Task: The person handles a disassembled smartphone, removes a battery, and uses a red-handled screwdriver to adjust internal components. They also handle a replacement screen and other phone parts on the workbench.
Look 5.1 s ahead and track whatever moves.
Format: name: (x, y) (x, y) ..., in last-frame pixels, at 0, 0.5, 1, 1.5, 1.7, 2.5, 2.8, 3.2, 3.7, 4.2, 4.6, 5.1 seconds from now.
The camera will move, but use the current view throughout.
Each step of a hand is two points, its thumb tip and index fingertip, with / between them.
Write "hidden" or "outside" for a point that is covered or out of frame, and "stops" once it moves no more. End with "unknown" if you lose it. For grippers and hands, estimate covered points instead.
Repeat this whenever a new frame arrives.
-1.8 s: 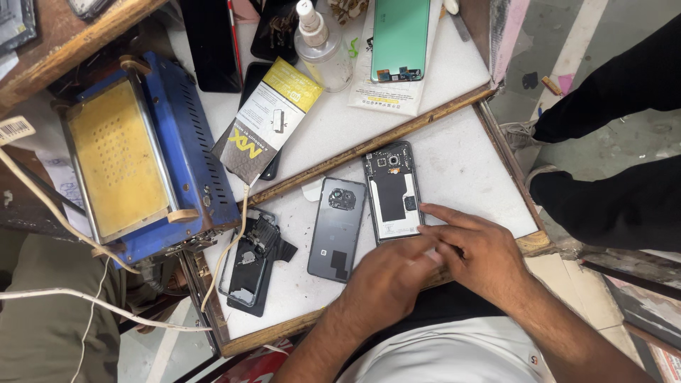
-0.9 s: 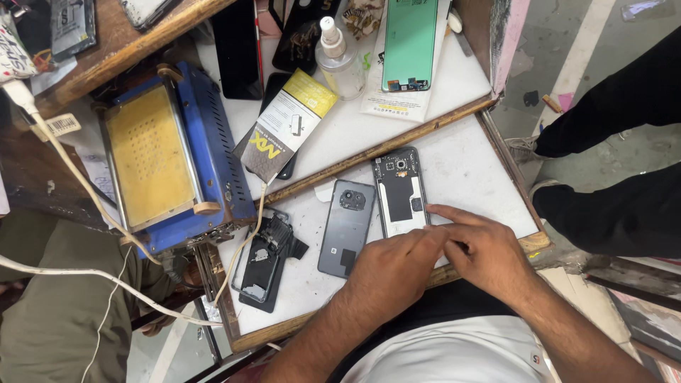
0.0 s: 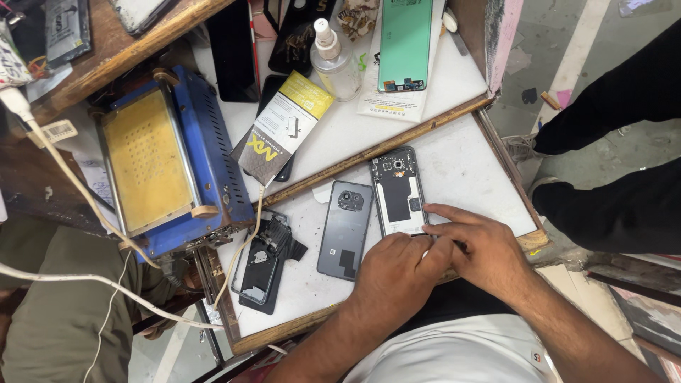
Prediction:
red-handled screwdriver: (426, 254) (441, 253) (422, 232) (413, 235) (411, 236) (396, 242) (405, 242) (355, 244) (330, 249) (333, 252) (334, 252) (297, 261)
left hand: (447, 262)/(447, 244) (450, 268)/(459, 259) (438, 251)/(437, 237) (438, 250)/(434, 231) (426, 246)/(433, 242) (421, 240)/(398, 222) (426, 243)/(403, 225) (370, 241)/(342, 230) (339, 248)/(311, 234) (341, 251)/(313, 236) (342, 251)/(315, 234) (306, 261)/(267, 245)
right hand: (446, 251)/(429, 231) (438, 251)/(420, 220) (450, 242)/(429, 224) (447, 237)/(433, 221) (452, 237)/(434, 218) (545, 220)/(546, 203) (531, 233)/(527, 226) (440, 262)/(436, 238) (437, 259)/(435, 236) (441, 252)/(437, 242) (414, 258)/(410, 242) (385, 237)/(366, 223)

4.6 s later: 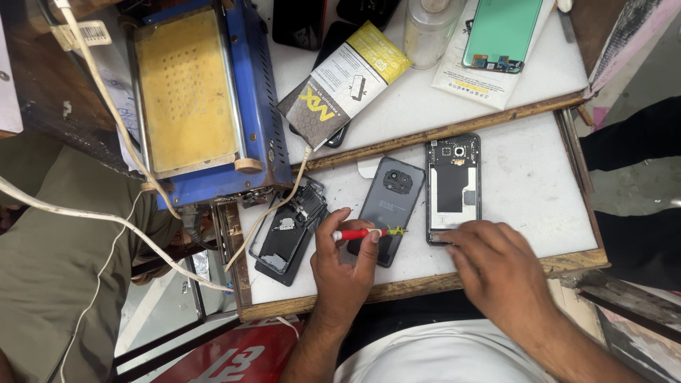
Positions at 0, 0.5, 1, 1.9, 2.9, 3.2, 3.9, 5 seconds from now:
opened smartphone with exposed internals: (453, 189) (454, 187) (454, 187) (530, 209) (551, 204) (542, 201) (521, 200) (513, 196)
red-handled screwdriver: (365, 233) (326, 236) (391, 240) (409, 261) (439, 254) (450, 247) (457, 227) (471, 250)
left hand: (373, 234)/(348, 211) (335, 238)/(297, 214) (411, 267)/(415, 238) (466, 271)/(458, 244) (469, 267)/(473, 249) (461, 264)/(466, 253) (464, 258)/(467, 238) (478, 270)/(488, 254)
right hand: (449, 254)/(447, 237) (419, 227)/(402, 209) (507, 236)/(494, 208) (597, 213)/(509, 171) (618, 239)/(513, 176) (599, 231)/(499, 174) (563, 224)/(480, 178) (564, 207)/(472, 177)

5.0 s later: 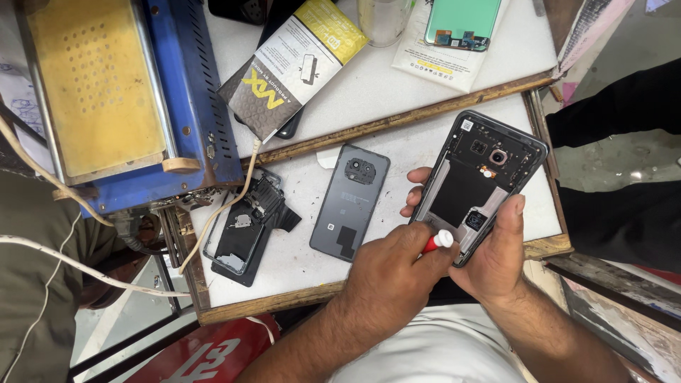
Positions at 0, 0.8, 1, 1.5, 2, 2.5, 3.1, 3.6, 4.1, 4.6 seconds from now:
opened smartphone with exposed internals: (477, 187) (500, 190) (509, 194) (515, 200) (519, 211) (537, 224) (539, 232) (507, 231) (495, 242) (464, 266)
red-handled screwdriver: (436, 243) (388, 285) (314, 271) (291, 266) (301, 231) (301, 227) (301, 224) (300, 243) stops
left hand: (444, 262)/(453, 246) (422, 285)/(437, 265) (352, 273)/(356, 239) (312, 264)/(277, 245) (311, 247)/(315, 213) (309, 248)/(308, 224) (308, 250)/(307, 227) (419, 282)/(390, 220) (439, 262)/(419, 207) (439, 254)/(427, 208)
right hand: (528, 197)/(438, 164) (578, 180)/(472, 159) (589, 184)/(481, 166) (603, 192)/(487, 174) (601, 201)/(493, 182) (629, 242)/(487, 206) (630, 268)/(479, 206) (568, 295)/(442, 204) (534, 305)/(429, 220) (483, 316)/(449, 232)

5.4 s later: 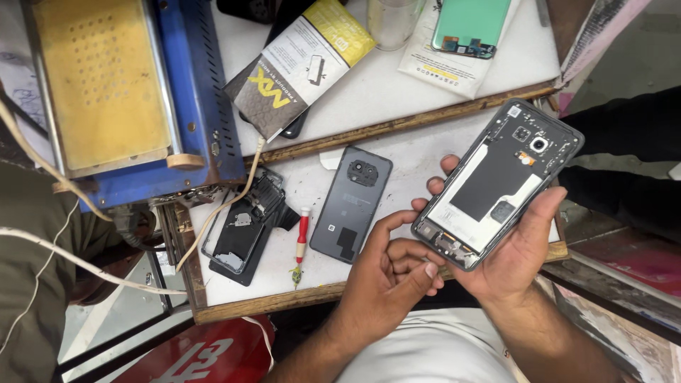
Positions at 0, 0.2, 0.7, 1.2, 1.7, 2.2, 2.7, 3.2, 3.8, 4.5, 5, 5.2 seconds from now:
opened smartphone with exposed internals: (498, 184) (499, 192) (506, 205) (485, 194) (486, 195) (480, 194) (474, 187) (492, 214) (523, 230) (531, 223) (511, 213) (513, 213)
small metal pry blade: hidden hidden hidden hidden hidden hidden hidden (392, 278) (427, 288) (435, 286) (434, 280) (434, 278)
left hand: (431, 266)/(416, 217) (432, 273)/(415, 227) (435, 282)/(418, 235) (258, 236)/(247, 225) (191, 202)/(176, 196) (208, 196)/(200, 186) (202, 241)/(204, 223) (390, 290)/(381, 260) (421, 301)/(419, 283) (427, 294)/(432, 280) (425, 287)/(429, 275) (424, 285)/(428, 273)
right hand: (571, 193)/(481, 157) (572, 205)/(477, 164) (570, 223)/(469, 178) (505, 197)/(468, 167) (504, 193)/(468, 165) (498, 188)/(459, 164) (490, 182)/(459, 151) (507, 224)/(483, 163) (528, 256)/(523, 181) (548, 247)/(523, 187) (534, 225)/(502, 172) (534, 227)/(505, 174)

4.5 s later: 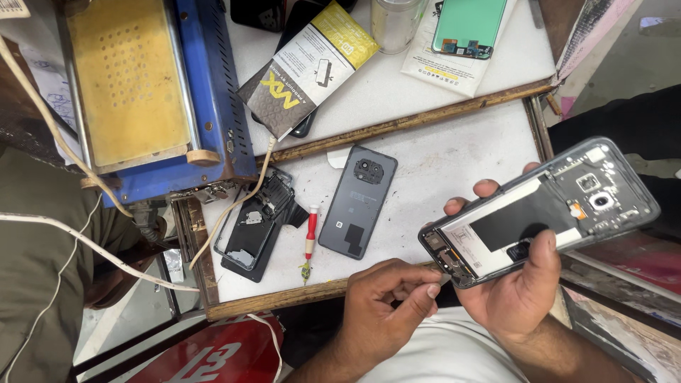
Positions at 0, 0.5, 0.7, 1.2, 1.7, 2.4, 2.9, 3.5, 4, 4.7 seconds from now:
opened smartphone with exposed internals: (534, 216) (515, 207) (517, 207) (525, 219) (445, 227) (441, 263) (428, 263) (427, 265) (426, 264) (425, 260)
red-handled screwdriver: (310, 243) (310, 243) (310, 243) (310, 243) (310, 243) (310, 243) (335, 247) (395, 209) (406, 208) hidden
small metal pry blade: (443, 280) (442, 275) (442, 273) (419, 269) hidden hidden hidden (282, 236) stops
left hand: (435, 288)/(439, 275) (433, 283)/(436, 271) (432, 281)/(435, 269) (423, 275)/(432, 261) (384, 232)/(388, 222) (299, 240)/(285, 226) (353, 250)/(311, 225) (398, 220)/(386, 203) (412, 214)/(407, 201) (416, 207)/(407, 182)
right hand: (552, 237)/(525, 181) (537, 218)/(506, 169) (537, 220)/(508, 170) (544, 241)/(532, 175) (511, 223)/(484, 184) (445, 238)/(423, 197) (458, 209)/(414, 203) (451, 211)/(410, 204) (447, 208)/(409, 212) (447, 203)/(410, 202)

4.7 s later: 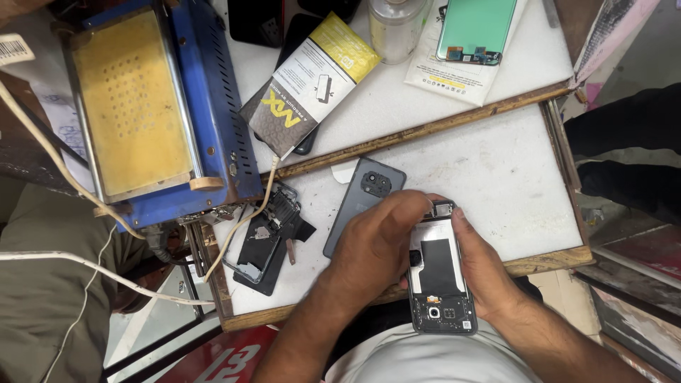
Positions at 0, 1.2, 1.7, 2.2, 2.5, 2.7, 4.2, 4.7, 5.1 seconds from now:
opened smartphone with exposed internals: (438, 269) (439, 259) (439, 258) (437, 258) (436, 260) (436, 259) (444, 265) (456, 259) (452, 262)
red-handled screwdriver: hidden (401, 196) (389, 202) (394, 202) (332, 214) (338, 209) (294, 240) (306, 242) (321, 258)
left hand: (426, 218)/(414, 197) (426, 205)/(401, 171) (403, 201)/(372, 173) (403, 218)/(418, 192) (406, 223)/(400, 214) (411, 228)/(406, 214) (296, 247)/(282, 233) (296, 245)/(284, 241) (294, 250)/(280, 242)
right hand: (460, 210)/(422, 208) (457, 204)/(416, 204) (456, 202)/(415, 199) (454, 207)/(412, 222) (451, 208)/(412, 206) (450, 208)/(411, 215) (463, 203)/(412, 201) (470, 201)/(421, 196) (467, 205)/(416, 201)

